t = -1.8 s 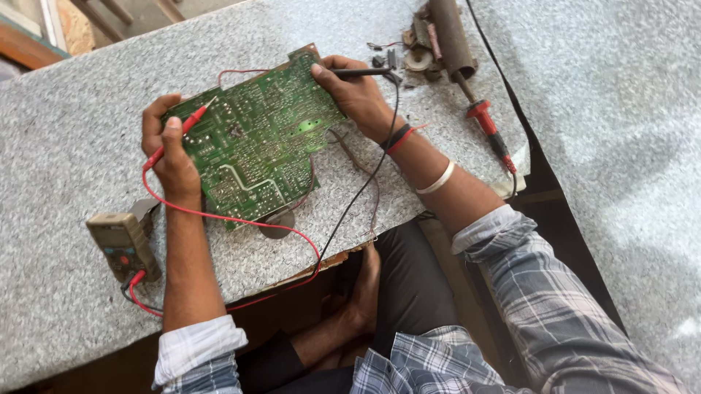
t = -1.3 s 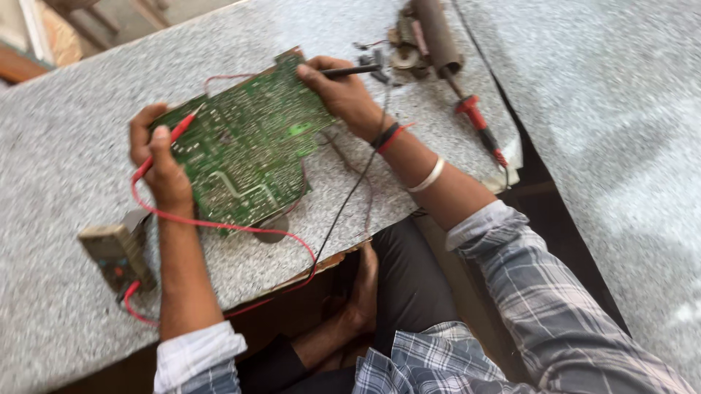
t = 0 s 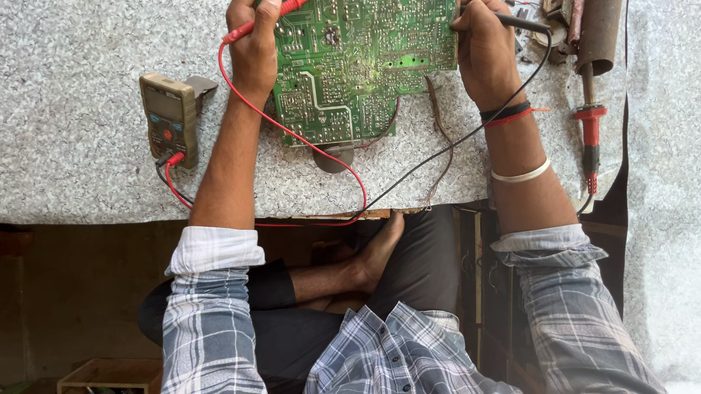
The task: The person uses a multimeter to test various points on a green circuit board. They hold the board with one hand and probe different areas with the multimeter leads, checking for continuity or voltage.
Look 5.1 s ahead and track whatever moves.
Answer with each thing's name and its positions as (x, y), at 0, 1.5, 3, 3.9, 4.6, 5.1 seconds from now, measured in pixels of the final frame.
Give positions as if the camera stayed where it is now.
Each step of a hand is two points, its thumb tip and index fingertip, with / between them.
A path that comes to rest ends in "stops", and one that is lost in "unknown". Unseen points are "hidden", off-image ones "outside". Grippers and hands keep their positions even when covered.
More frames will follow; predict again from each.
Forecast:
left hand: outside/(281, 17) outside/(278, 3) outside outside outside outside
right hand: (460, 19)/(460, 21) (454, 8)/(456, 26) (457, 3)/outside (459, 6)/outside (462, 4)/outside (465, 1)/outside

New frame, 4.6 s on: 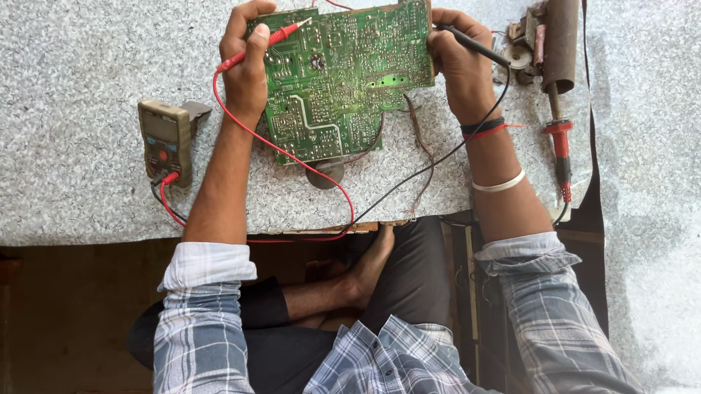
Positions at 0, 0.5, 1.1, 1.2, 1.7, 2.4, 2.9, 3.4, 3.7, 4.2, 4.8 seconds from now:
red multimeter probe: (267, 42) (267, 42) (270, 45) (270, 44) (272, 44) (267, 43) (252, 46) (265, 47) stops
black multimeter probe: (475, 46) (480, 47) (478, 51) (480, 51) (479, 49) (477, 52) (496, 57) (481, 57) (480, 55) (484, 57) (486, 56)
left hand: (262, 28)/(272, 11) (263, 29)/(272, 9) (268, 31)/(278, 12) (267, 30)/(278, 12) (269, 31)/(280, 13) (258, 31)/(277, 25) (245, 31)/(257, 43) (257, 29)/(266, 43) (260, 29)/(276, 21) stops
right hand: (435, 34)/(424, 22) (438, 31)/(425, 25) (429, 40)/(426, 45) (432, 42)/(430, 46) (433, 52)/(433, 48) (436, 60)/(428, 42) (445, 45)/(445, 36) (429, 37)/(429, 42) stops

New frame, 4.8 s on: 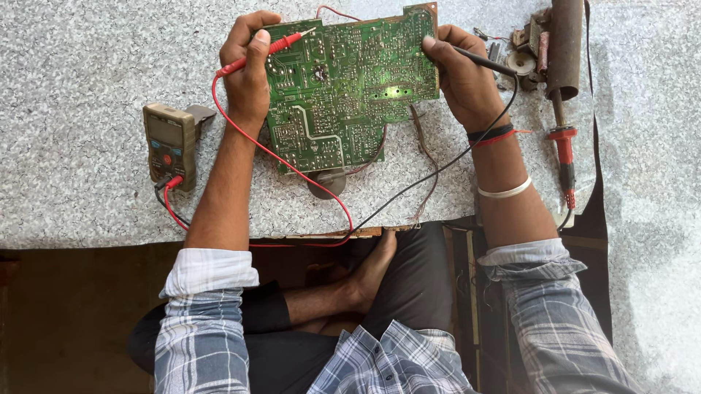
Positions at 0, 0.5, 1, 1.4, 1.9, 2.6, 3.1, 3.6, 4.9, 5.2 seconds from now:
left hand: (261, 36)/(277, 25) (263, 36)/(278, 23) (263, 36)/(279, 24) (263, 35)/(279, 23) (265, 34)/(280, 24) (267, 33)/(285, 24) (268, 32)/(283, 21) (267, 33)/(284, 23) (267, 30)/(276, 50) (267, 30)/(275, 50)
right hand: (431, 40)/(426, 46) (432, 36)/(426, 47) (428, 48)/(424, 51) (427, 45)/(426, 53) (432, 54)/(424, 44) (438, 55)/(427, 45) (445, 35)/(431, 40) (443, 27)/(430, 44) (445, 47)/(434, 43) (444, 46)/(433, 45)

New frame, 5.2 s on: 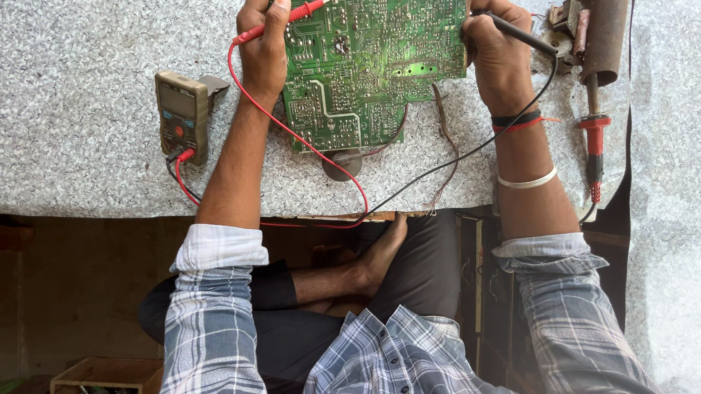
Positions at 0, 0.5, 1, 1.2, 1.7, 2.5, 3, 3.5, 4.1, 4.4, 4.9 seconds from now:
black multimeter probe: (519, 34) (517, 35) (513, 36) (513, 36) (510, 37) (510, 41) (506, 41) (510, 41) (532, 40) stops
left hand: outside/(289, 20) outside/(298, 5) outside outside outside (281, 1)/outside outside outside outside/(297, 9) stops
right hand: (470, 22)/(458, 20) (470, 18)/(454, 10) (465, 16)/(453, 9) (466, 14)/(452, 9) (465, 12)/(453, 13) (469, 23)/(453, 19) (471, 21)/(451, 10) (470, 19)/(451, 11) outside/(472, 31) (479, 3)/(472, 27) (480, 15)/(468, 25)

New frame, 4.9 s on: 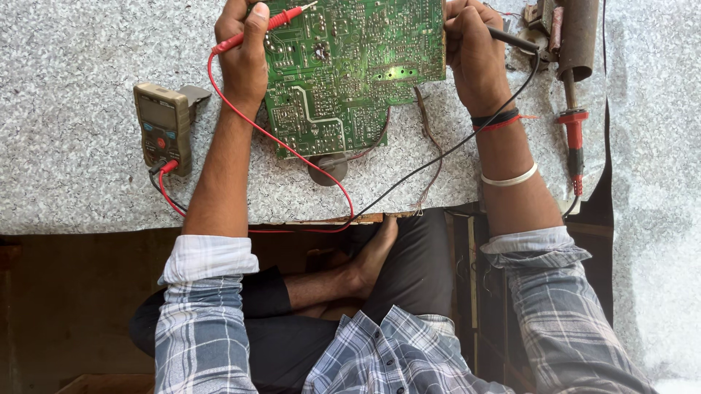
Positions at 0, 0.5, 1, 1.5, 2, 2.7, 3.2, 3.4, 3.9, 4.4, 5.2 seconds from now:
green circuit board: (346, 70) (343, 71) (341, 71) (343, 71) (342, 70) (340, 71) (334, 73) (325, 72) (327, 76) (334, 78) (339, 75)
red multimeter probe: (266, 26) (265, 27) (263, 27) (264, 28) (263, 27) (263, 27) (249, 29) (244, 29) (242, 17) (251, 17) (258, 16)
black multimeter probe: (510, 39) (501, 38) (504, 37) (484, 42) (481, 48) (487, 45) (473, 49) (467, 48) (473, 32) (487, 61) (489, 53)
left hand: (260, 6)/(272, 15) (259, 9)/outside (257, 12)/(273, 1) (258, 9)/outside (259, 11)/outside (258, 9)/outside (237, 6)/(262, 7) (230, 7)/(256, 7) outside/(259, 3) outside/(271, 7) outside/(277, 4)
right hand: (456, 16)/(444, 26) (451, 10)/(444, 28) outside/(442, 17) (435, 7)/(433, 43) (436, 9)/(418, 42) (442, 6)/(442, 50) (433, 13)/(425, 55) (428, 11)/(426, 55) outside/(417, 3) (484, 2)/outside (489, 2)/outside

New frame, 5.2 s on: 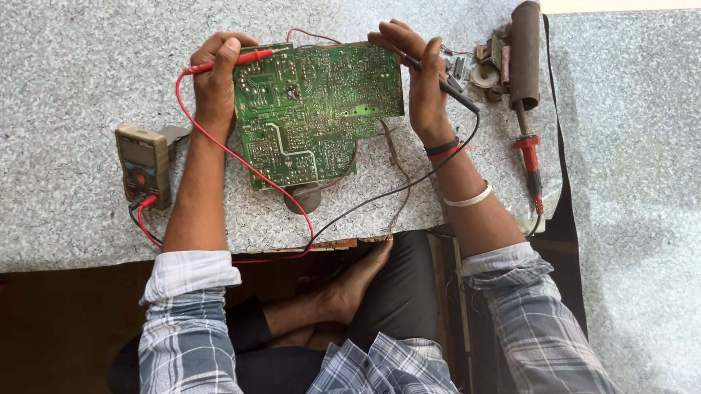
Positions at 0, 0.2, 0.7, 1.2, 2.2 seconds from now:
black multimeter probe: (447, 88) (458, 76) (464, 88) (469, 87) (481, 76)
right hand: (440, 45)/(383, 28) (470, 38)/(430, 4) (456, 33)/(424, 11) (463, 44)/(395, 57) (473, 39)/(446, 54)

